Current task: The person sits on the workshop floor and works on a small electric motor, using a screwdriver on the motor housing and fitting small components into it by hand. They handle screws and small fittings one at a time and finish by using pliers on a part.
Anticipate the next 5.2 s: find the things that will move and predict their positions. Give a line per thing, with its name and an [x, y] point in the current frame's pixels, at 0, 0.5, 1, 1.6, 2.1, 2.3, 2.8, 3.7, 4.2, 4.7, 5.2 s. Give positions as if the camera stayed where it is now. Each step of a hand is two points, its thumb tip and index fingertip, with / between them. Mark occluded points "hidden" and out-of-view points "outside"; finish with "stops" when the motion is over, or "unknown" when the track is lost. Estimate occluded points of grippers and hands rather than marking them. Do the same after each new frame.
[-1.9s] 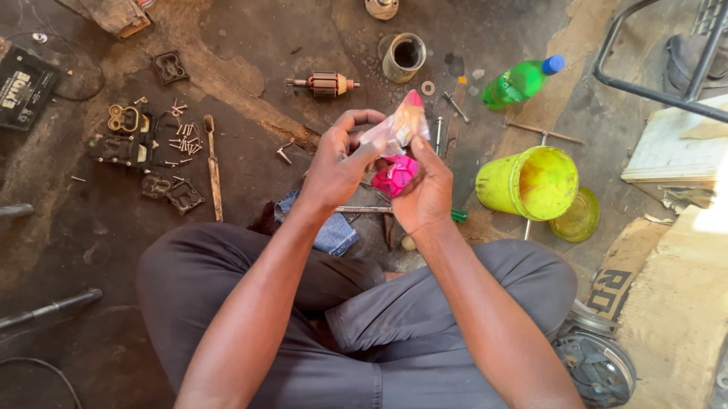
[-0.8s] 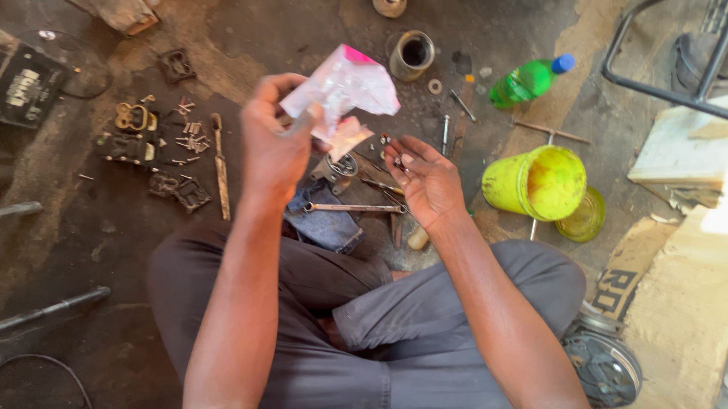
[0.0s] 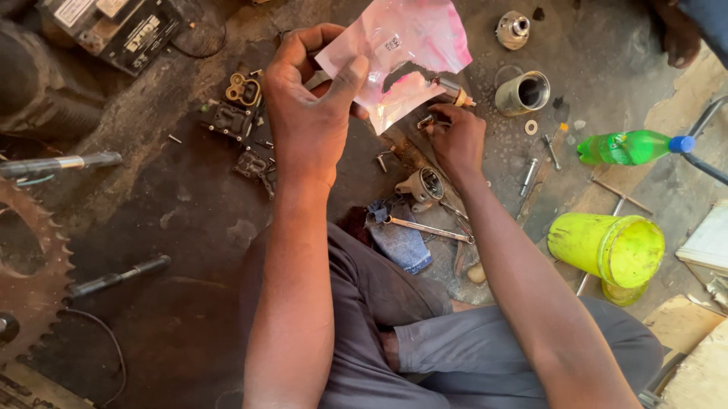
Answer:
pink plastic packet: [396, 55] [378, 132] [339, 157] stops
carbon brush with copper lead: [427, 122] [423, 122] [423, 122] [421, 122] [436, 112] [440, 116] [436, 120] [433, 112] [438, 112] [437, 114] [444, 116]
left hand: [359, 60]/[345, 36] [350, 117]/[363, 75] [361, 141]/[372, 93] [374, 137]/[382, 85] [393, 126]/[404, 87] [432, 125]/[436, 89] [433, 110]/[439, 106] [428, 121]/[440, 81] [431, 118]/[442, 78] [427, 114]/[434, 85] [434, 121]/[440, 93]
right hand: [430, 122]/[429, 99] [441, 127]/[441, 110] [418, 134]/[428, 113] [425, 118]/[424, 111] [441, 108]/[442, 108] [454, 115]/[449, 119] [449, 123]/[441, 130] [442, 123]/[437, 115] [428, 128]/[442, 105] [454, 120]/[456, 109] [452, 118]/[455, 103]

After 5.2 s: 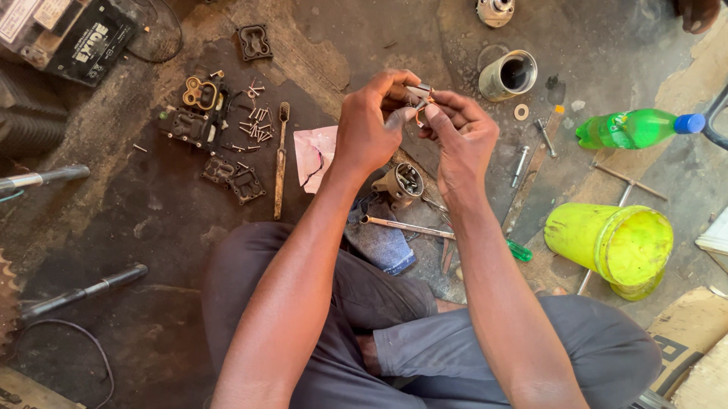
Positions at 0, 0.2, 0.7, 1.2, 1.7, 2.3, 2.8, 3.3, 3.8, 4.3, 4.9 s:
carbon brush with copper lead: [416, 107] [412, 112] [416, 110] [381, 105] stops
carbon brush with copper lead: [421, 117] [417, 123] [413, 123] [409, 123] [406, 124] [424, 126] [466, 148] [455, 146] [472, 151] [486, 157] [489, 152]
small silver terminal bolt: hidden hidden hidden hidden hidden hidden [470, 169] [472, 159] [474, 149] [484, 146] [496, 134]
left hand: [412, 112]/[415, 82] [405, 115]/[415, 85] [407, 113]/[417, 91] [375, 105]/[380, 83] [355, 98]/[362, 68] [411, 134]/[410, 102] [448, 151]/[462, 134] [437, 150]/[450, 136] [440, 169]/[459, 156] [462, 170]/[475, 161] [483, 157]/[494, 133]
right hand: [430, 108]/[433, 90] [426, 115]/[422, 97] [443, 107]/[441, 101] [448, 118]/[445, 111] [412, 129]/[413, 114] [422, 122]/[429, 108] [481, 145]/[475, 136] [442, 161]/[436, 152] [483, 144]/[483, 132] [493, 141]/[493, 131] [503, 143]/[504, 130]

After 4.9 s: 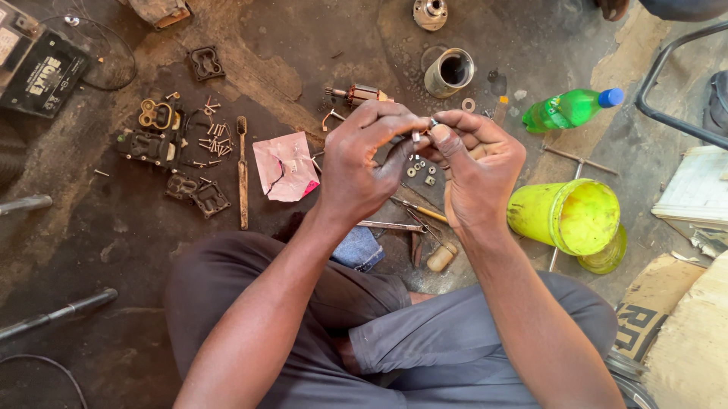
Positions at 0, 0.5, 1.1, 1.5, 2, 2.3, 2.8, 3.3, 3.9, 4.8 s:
carbon brush with copper lead: [416, 136] [405, 131] [409, 132] [406, 137] [427, 143] [430, 139] [431, 139] [437, 145] [440, 151] [445, 153]
small silver terminal bolt: [432, 124] [434, 128] [424, 127] [430, 129] [442, 132] [434, 137] [437, 138] [440, 144] [445, 151] [448, 154]
left hand: [420, 145]/[422, 120] [408, 130]/[408, 117] [403, 135]/[414, 123] [415, 141]/[418, 127] [423, 155]/[427, 135] [419, 151]/[421, 135] [420, 145]/[416, 127] [432, 157]/[436, 135] [428, 157]/[439, 146] [436, 163]/[443, 151]
right hand: [439, 131]/[440, 119] [437, 130]/[440, 119] [430, 136]/[432, 125] [434, 139]/[445, 130] [441, 141]/[458, 135] [441, 148]/[451, 140] [442, 145]/[453, 138] [456, 149]/[458, 143] [462, 151]/[463, 147] [475, 176]/[464, 156]

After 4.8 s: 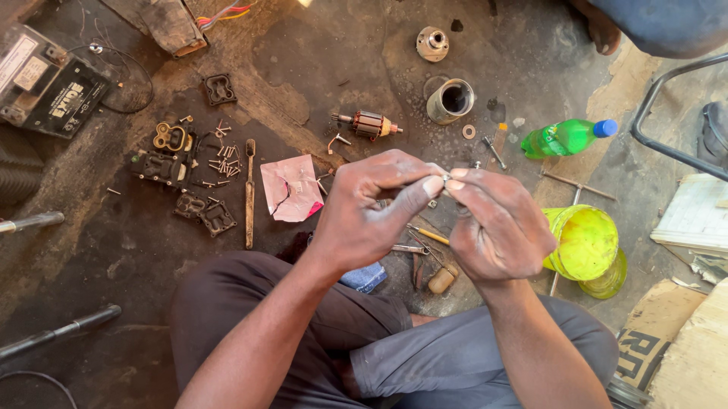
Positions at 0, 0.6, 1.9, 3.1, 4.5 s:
left hand: [435, 187]/[441, 175] [442, 197]/[439, 175] [430, 186]/[432, 165] [427, 187]/[426, 169] [423, 193]/[425, 175]
right hand: [473, 199]/[462, 180] [459, 196]/[467, 186] [453, 188]/[446, 176] [444, 187]/[448, 173] [445, 188]/[452, 178]

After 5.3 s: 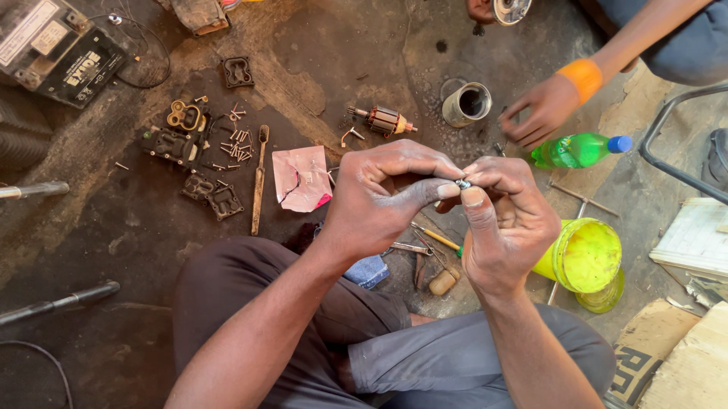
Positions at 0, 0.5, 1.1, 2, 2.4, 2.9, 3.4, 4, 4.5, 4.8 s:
carbon brush with copper lead: [458, 183] [455, 183] [460, 180] [447, 182] [450, 190] [456, 192] [472, 202] [485, 197] [493, 194] [495, 197]
small silver terminal bolt: [464, 184] [461, 185] [464, 180] [452, 182] [454, 191] [461, 193] [475, 202] [489, 196] [497, 194] [497, 196]
left hand: [449, 192]/[457, 173] [448, 194]/[453, 180] [450, 191]/[454, 176] [439, 192]/[446, 178] [441, 199]/[449, 181] [447, 202]/[453, 182] [458, 219]/[462, 196] [465, 211]/[470, 191] [480, 211]/[485, 181] [477, 216]/[483, 188]
right hand: [472, 192]/[474, 183] [469, 192]/[474, 188] [474, 186]/[474, 184] [455, 187]/[466, 189] [458, 195]/[468, 197] [468, 195]/[476, 192] [482, 210]/[481, 197] [494, 200]/[500, 190] [509, 205]/[513, 187] [510, 206]/[510, 189]

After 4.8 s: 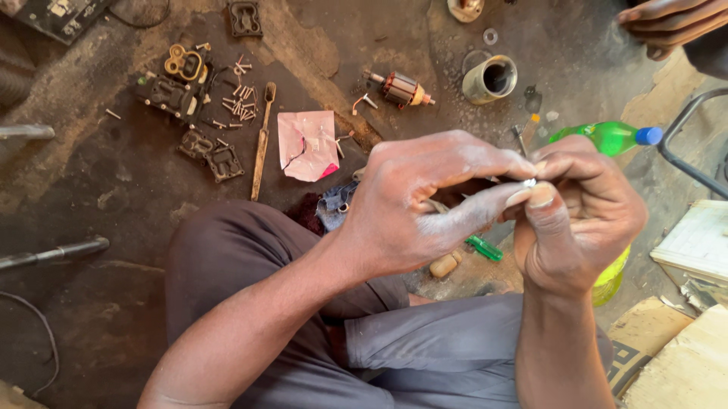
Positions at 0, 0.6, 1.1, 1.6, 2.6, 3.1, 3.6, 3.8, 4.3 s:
carbon brush with copper lead: [527, 183] [523, 192] [524, 188] [515, 188] [493, 173] [491, 174] [490, 162] stops
small silver terminal bolt: [530, 182] [527, 192] [527, 188] [518, 188] [497, 172] [495, 174] [495, 160] stops
left hand: [507, 201]/[519, 172] [502, 207]/[511, 185] [502, 206]/[511, 183] [500, 201]/[508, 182] [475, 181]/[488, 164] [480, 186]/[487, 166] [477, 171]/[487, 155] [480, 166]/[490, 154] [483, 168]/[494, 148]
right hand: [542, 195]/[540, 176] [538, 205]/[532, 187] [534, 204]/[534, 187] [526, 208]/[519, 188] [509, 186]/[508, 171] [504, 187]/[506, 171] [504, 177]/[501, 162] [508, 172]/[509, 158] [507, 168]/[503, 159]

